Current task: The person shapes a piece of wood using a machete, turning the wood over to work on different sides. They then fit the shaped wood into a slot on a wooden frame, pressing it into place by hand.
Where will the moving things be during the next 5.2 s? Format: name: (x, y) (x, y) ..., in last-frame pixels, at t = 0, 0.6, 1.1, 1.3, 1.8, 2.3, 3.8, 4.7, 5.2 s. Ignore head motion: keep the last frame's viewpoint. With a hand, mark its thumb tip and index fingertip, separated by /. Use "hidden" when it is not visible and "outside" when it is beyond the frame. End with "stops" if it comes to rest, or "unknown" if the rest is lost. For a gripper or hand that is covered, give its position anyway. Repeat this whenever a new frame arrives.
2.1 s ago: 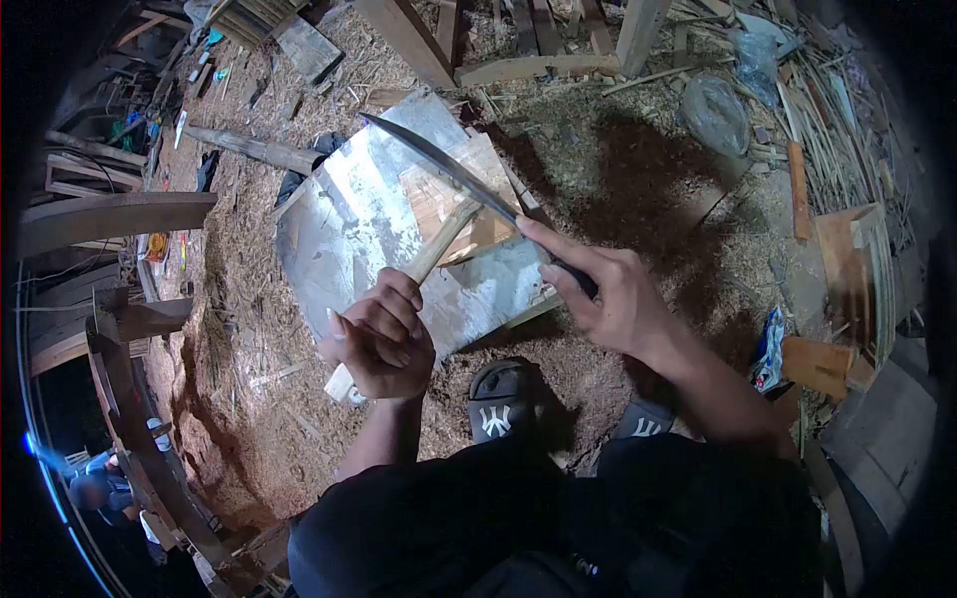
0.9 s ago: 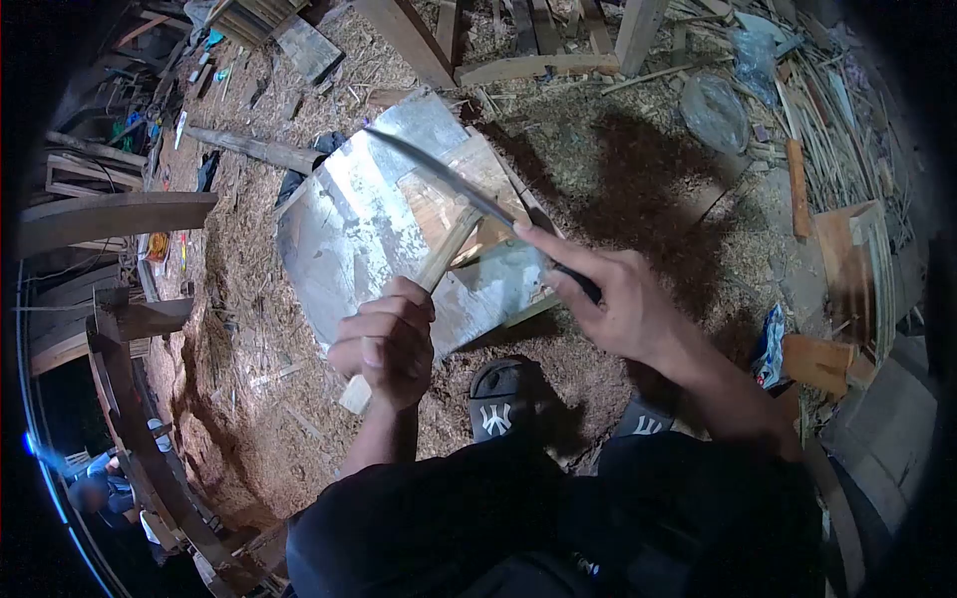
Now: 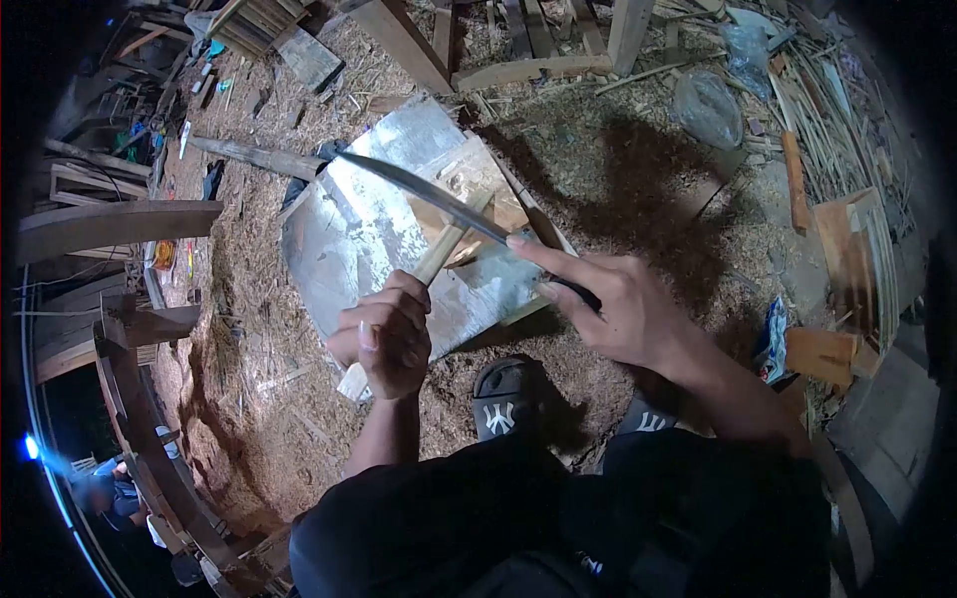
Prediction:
machete with black handle: (467, 214) (484, 208) (491, 199) (484, 216) (485, 199) (489, 197) (473, 216) (453, 223) (453, 230)
pale wooden strip: (414, 289) (414, 295) (418, 292) (417, 293) (414, 293) (445, 302) (430, 299) stops
left hand: (360, 334)/(398, 348) (372, 333)/(402, 349) (368, 335)/(402, 354) (370, 336)/(402, 351) (373, 339)/(397, 344) (464, 371)/(429, 373) (391, 379)/(422, 363) (385, 374)/(415, 365) (383, 369)/(416, 362)
right hand: (549, 284)/(519, 235) (554, 277)/(532, 230) (564, 283)/(539, 240) (567, 283)/(540, 238) (567, 275)/(546, 232) (573, 275)/(545, 229) (552, 279)/(529, 233) (536, 295)/(504, 245) (539, 287)/(510, 238)

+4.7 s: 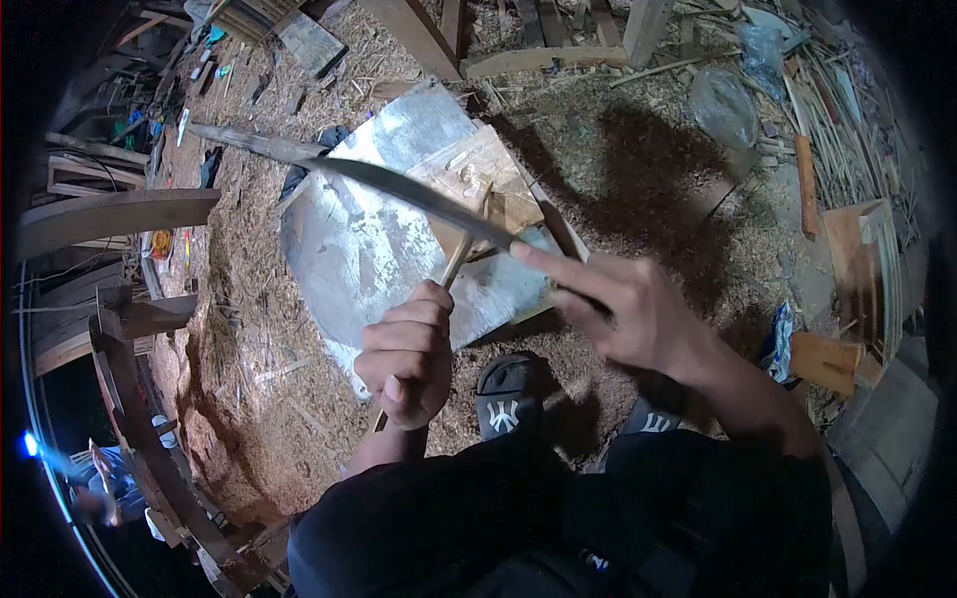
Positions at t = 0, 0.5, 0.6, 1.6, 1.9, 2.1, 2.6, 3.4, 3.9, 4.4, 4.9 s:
machete with black handle: (464, 218) (463, 225) (493, 197) (650, 200) stops
pale wooden strip: (435, 305) (435, 300) (433, 300) (277, 208) (180, 41) hidden hidden outside hidden hidden hidden
left hand: (394, 385)/(424, 372) (393, 381)/(425, 369) (389, 379)/(423, 368) (172, 289)/(218, 250) (81, 184)/(103, 130) unknown
right hand: (554, 301)/(523, 246) (558, 292)/(528, 239) (560, 282)/(533, 231) (699, 234)/(700, 214) outside unknown

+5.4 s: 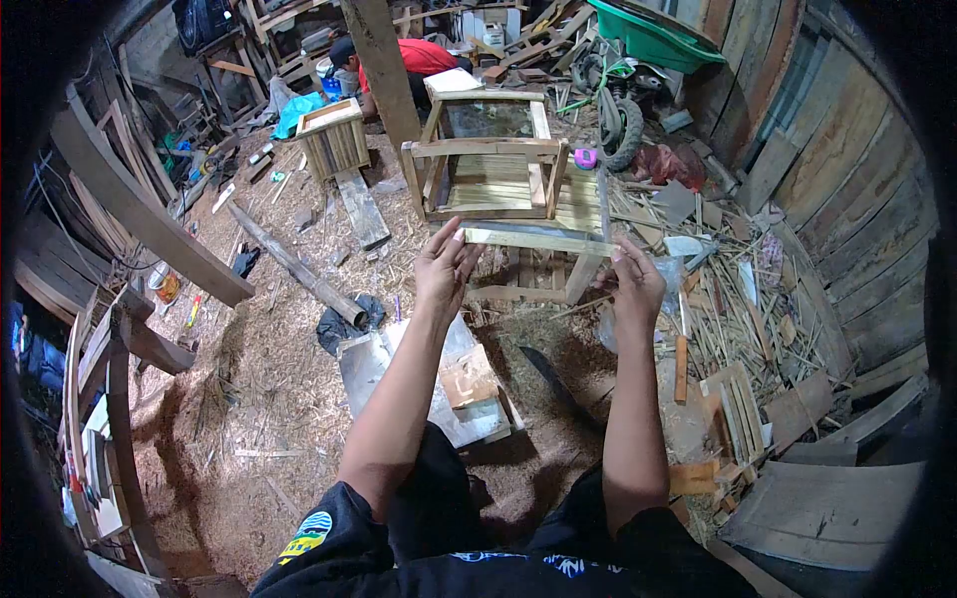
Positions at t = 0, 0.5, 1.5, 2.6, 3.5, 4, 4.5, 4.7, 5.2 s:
pale wooden strip: (538, 241) (539, 240) (578, 250) (686, 238) (619, 374) (623, 371) (652, 390) stops
small slatted wooden frame: (730, 417) (730, 417) (730, 417) (730, 417) (730, 417) (730, 417) (735, 416) (736, 417) (747, 406)
left hand: (458, 231)/(461, 218) (455, 226)/(465, 217) (491, 236)/(495, 232) (623, 234)/(618, 233) (648, 327)/(641, 324) (643, 342)/(637, 339) (721, 380)/(715, 384) (718, 377)/(714, 383) (723, 374)/(719, 376)
right hand: (615, 248)/(616, 236) (617, 249)/(615, 238) (646, 254)/(644, 248) (744, 283)/(732, 291) (840, 455)/(829, 458) (742, 485)/(734, 489) (738, 472)/(732, 467) (737, 472)/(732, 466) (746, 464)/(746, 454)

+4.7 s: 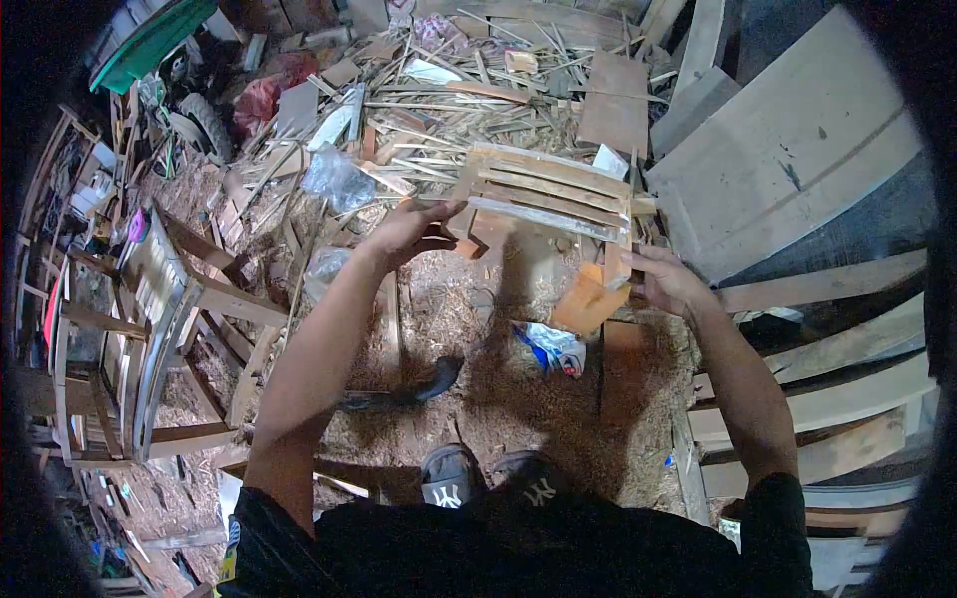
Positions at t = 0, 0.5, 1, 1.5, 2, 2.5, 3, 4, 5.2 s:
small slatted wooden frame: (547, 194) (542, 171) (535, 156) (534, 156) (531, 150) (527, 145) (526, 143) (526, 144) (524, 205)
left hand: (452, 199)/(462, 207) (445, 193)/(452, 197) (434, 197)/(440, 188) (430, 199)/(436, 184) (424, 199)/(431, 180) (420, 199)/(427, 178) (418, 198)/(424, 174) (415, 197)/(422, 175) (427, 227)/(429, 239)
right hand: (625, 251)/(611, 247) (623, 237)/(611, 220) (617, 233)/(613, 194) (616, 231)/(617, 185) (615, 231)/(616, 179) (612, 229)/(616, 175) (611, 227)/(617, 172) (611, 230)/(614, 177) (609, 257)/(596, 257)

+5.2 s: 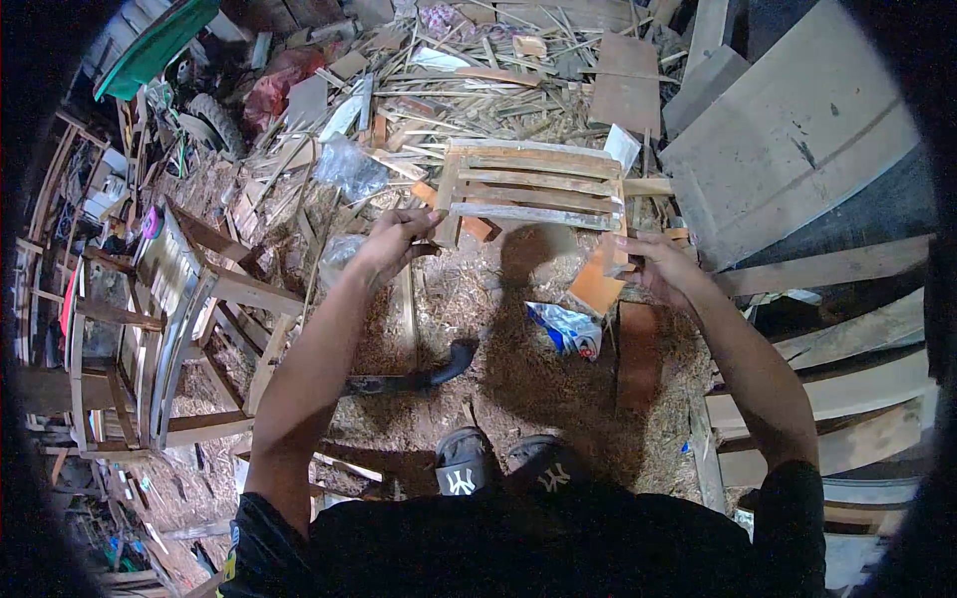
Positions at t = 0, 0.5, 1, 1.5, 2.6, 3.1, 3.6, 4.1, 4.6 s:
left hand: (435, 209)/(438, 221) (457, 189)/(448, 210) (466, 198)/(450, 224) (465, 198)/(449, 222) (464, 204)/(449, 229) (458, 180)/(444, 213) (468, 185)/(446, 213) (466, 180)/(443, 210) (448, 168)/(429, 201)
right hand: (620, 234)/(608, 236) (611, 223)/(604, 231) (598, 216)/(601, 230) (599, 217)/(601, 229) (592, 201)/(597, 211) (594, 195)/(599, 209) (594, 196)/(599, 210) (594, 194)/(607, 206) (598, 171)/(600, 199)

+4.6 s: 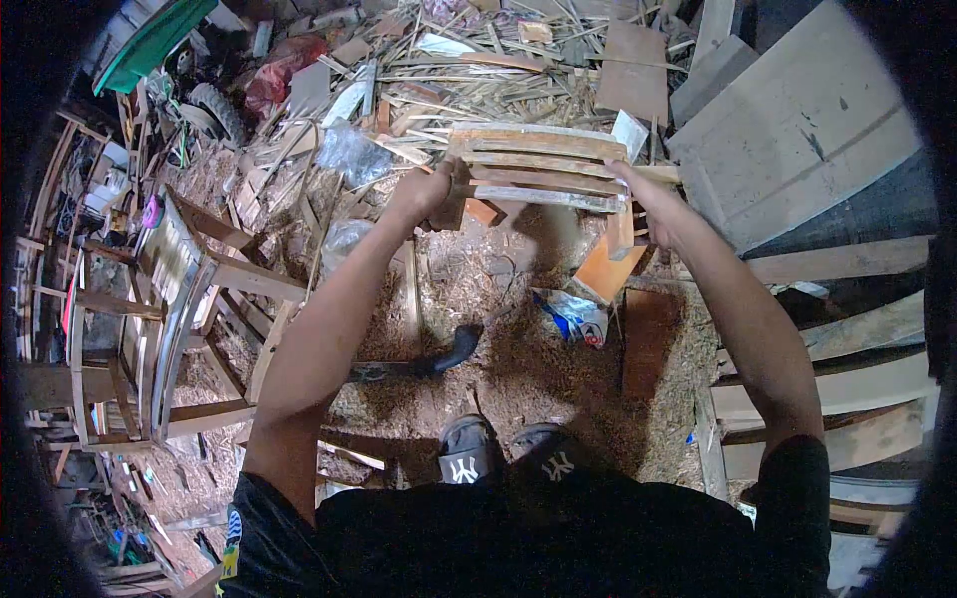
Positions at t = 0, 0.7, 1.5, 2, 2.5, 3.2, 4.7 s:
small slatted wooden frame: (540, 167) (540, 173) (538, 173) (537, 173) (538, 171) (538, 173) (536, 197)
left hand: (453, 151)/(433, 185) (464, 150)/(446, 164) (464, 149)/(457, 168) (466, 150)/(452, 171) (462, 135)/(445, 160) (482, 133)/(471, 158) (455, 141)/(444, 162)
right hand: (606, 155)/(607, 184) (596, 167)/(606, 176) (596, 167)/(601, 178) (597, 168)/(602, 176) (596, 148)/(606, 169) (594, 154)/(593, 170) (612, 149)/(611, 176)

